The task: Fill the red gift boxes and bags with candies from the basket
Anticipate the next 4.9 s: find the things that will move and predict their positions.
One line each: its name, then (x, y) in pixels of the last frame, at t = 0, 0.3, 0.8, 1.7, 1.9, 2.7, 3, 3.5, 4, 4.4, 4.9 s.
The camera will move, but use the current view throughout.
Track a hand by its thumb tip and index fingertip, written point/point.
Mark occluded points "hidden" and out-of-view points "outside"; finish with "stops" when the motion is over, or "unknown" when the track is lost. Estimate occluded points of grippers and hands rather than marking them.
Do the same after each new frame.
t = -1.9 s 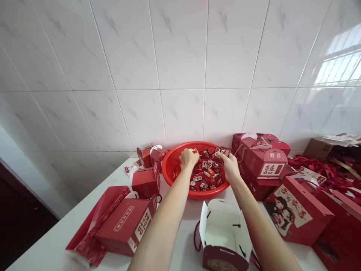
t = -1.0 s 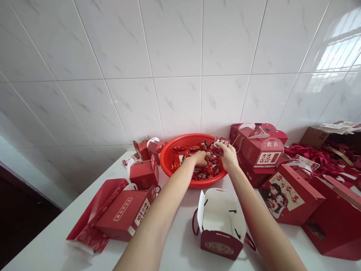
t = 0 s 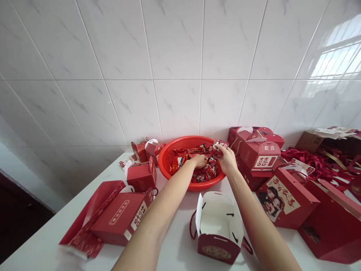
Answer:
handful of red wrapped candies: (219, 147) (220, 145) (220, 146) (218, 146) (218, 146) (218, 146) (218, 146) (219, 145) (218, 146) (221, 139) (229, 163)
red and white snack packet: hidden hidden hidden hidden hidden hidden hidden (205, 146) (203, 147) (204, 145) (212, 187)
left hand: (206, 163)/(206, 166) (210, 169)/(209, 163) (206, 165)/(212, 161) (201, 154)/(207, 149) (201, 156)/(207, 151) (208, 167)/(210, 165) (206, 172)/(208, 169) (206, 150)/(207, 144) (206, 141)/(205, 136) (206, 137)/(205, 133) (215, 172)/(215, 157)
right hand: (215, 144)/(217, 145) (216, 144)/(217, 144) (216, 144)/(217, 144) (215, 144)/(217, 145) (215, 144)/(216, 145) (214, 145)/(217, 146) (215, 145)/(217, 146) (216, 145)/(217, 145) (214, 144)/(216, 144) (217, 139)/(217, 138) (221, 173)/(222, 175)

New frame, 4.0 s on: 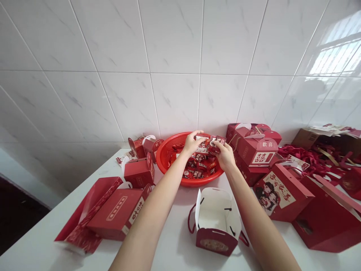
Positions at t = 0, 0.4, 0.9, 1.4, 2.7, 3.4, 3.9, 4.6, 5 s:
red gift box with round gold emblem and cord handles: (217, 224) (217, 224) (217, 224) (217, 224) (213, 228) (211, 229) (207, 222) (221, 220) (220, 219)
handful of red wrapped candies: (217, 142) (220, 136) (229, 159) (218, 195) hidden hidden hidden hidden hidden
red and white snack packet: (202, 144) (203, 142) (211, 183) hidden hidden hidden hidden hidden hidden
left hand: (205, 137)/(204, 132) (205, 133)/(204, 129) (214, 168)/(214, 153) (205, 200)/(212, 197) (206, 219)/(215, 218) (220, 227)/(213, 229) (212, 222)/(204, 199) (226, 219)/(219, 191) (205, 212)/(217, 191)
right hand: (213, 141)/(215, 141) (216, 135)/(216, 135) (221, 169)/(221, 171) (218, 208)/(220, 210) (222, 226)/(219, 212) (219, 218)/(214, 204) (252, 210)/(256, 220) (249, 208)/(237, 195) (229, 211)/(225, 201)

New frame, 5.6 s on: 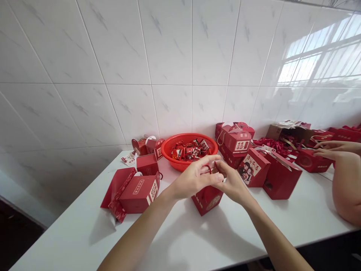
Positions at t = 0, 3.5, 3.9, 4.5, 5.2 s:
red gift box with round gold emblem and cord handles: (208, 196) hidden hidden (260, 139) (260, 139)

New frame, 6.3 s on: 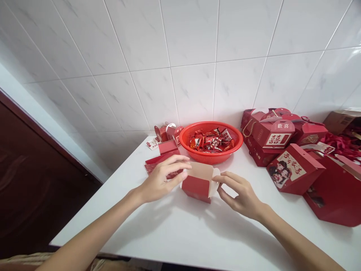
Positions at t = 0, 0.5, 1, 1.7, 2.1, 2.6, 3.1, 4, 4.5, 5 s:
red gift box with double-happiness label and white flaps: (199, 183) (197, 190) (197, 196) (206, 183) (209, 179) (209, 183) stops
left hand: (187, 172)/(192, 169) (194, 173)/(194, 170) (184, 215)/(198, 169) (200, 188)/(200, 165) (200, 180)/(201, 157) (211, 158)/(213, 151) (208, 156)/(212, 150) (211, 140)/(217, 134) (217, 136)/(218, 129) (212, 128)/(215, 133)
right hand: (220, 186)/(212, 181) (220, 183)/(218, 190) (213, 199)/(205, 175) (217, 189)/(216, 176) (231, 171)/(225, 161) (243, 159)/(236, 160) (237, 163)/(232, 165) (236, 149)/(233, 154) (212, 134)/(211, 133) (216, 127)/(218, 131)

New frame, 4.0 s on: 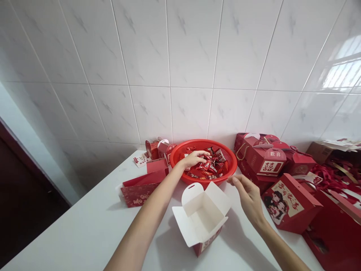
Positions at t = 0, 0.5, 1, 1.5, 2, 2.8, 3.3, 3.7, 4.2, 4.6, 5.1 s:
handful of red wrapped candies: hidden (214, 153) (217, 150) (214, 154) (215, 154) (217, 152) (217, 153) (211, 158) (210, 157) (210, 157) (220, 147)
left hand: (206, 162)/(212, 156) (213, 159)/(214, 151) (208, 150)/(210, 155) (202, 156)/(208, 153) (205, 183)/(208, 178) (211, 155)/(207, 156) (209, 147)/(205, 154) (213, 152)/(204, 157) (205, 156)/(204, 156) (207, 157)/(209, 147) (208, 152)/(209, 152)
right hand: (233, 177)/(229, 182) (207, 156)/(207, 155) (212, 150)/(214, 154) (208, 154)/(207, 157) (211, 153)/(211, 154) (215, 150)/(215, 151) (215, 150)/(214, 151) (207, 161)/(206, 156) (208, 160)/(209, 155) (208, 161)/(208, 155) (220, 149)/(221, 147)

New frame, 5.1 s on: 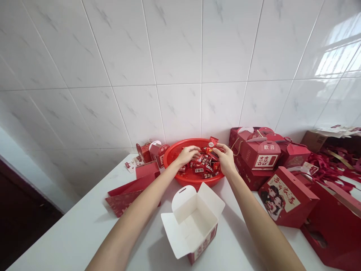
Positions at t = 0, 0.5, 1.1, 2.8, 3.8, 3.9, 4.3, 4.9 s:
red gift box with double-happiness label and white flaps: (193, 224) (193, 224) (193, 224) (193, 224) (201, 227) stops
handful of red wrapped candies: (213, 145) (214, 145) (213, 145) (219, 144) (201, 237) (201, 237) (201, 237) hidden
left hand: (201, 151)/(202, 151) (205, 180)/(207, 176) (205, 153)/(202, 149) (209, 167)/(207, 169) (178, 228)/(184, 213) (177, 230)/(184, 211) (179, 253)/(188, 210) (194, 226)/(184, 184)
right hand: (212, 148)/(214, 145) (214, 147)/(216, 144) (213, 148)/(215, 145) (219, 146)/(221, 145) (193, 189)/(190, 197) (189, 194)/(188, 202) (207, 201)/(207, 196) (206, 255)/(199, 241)

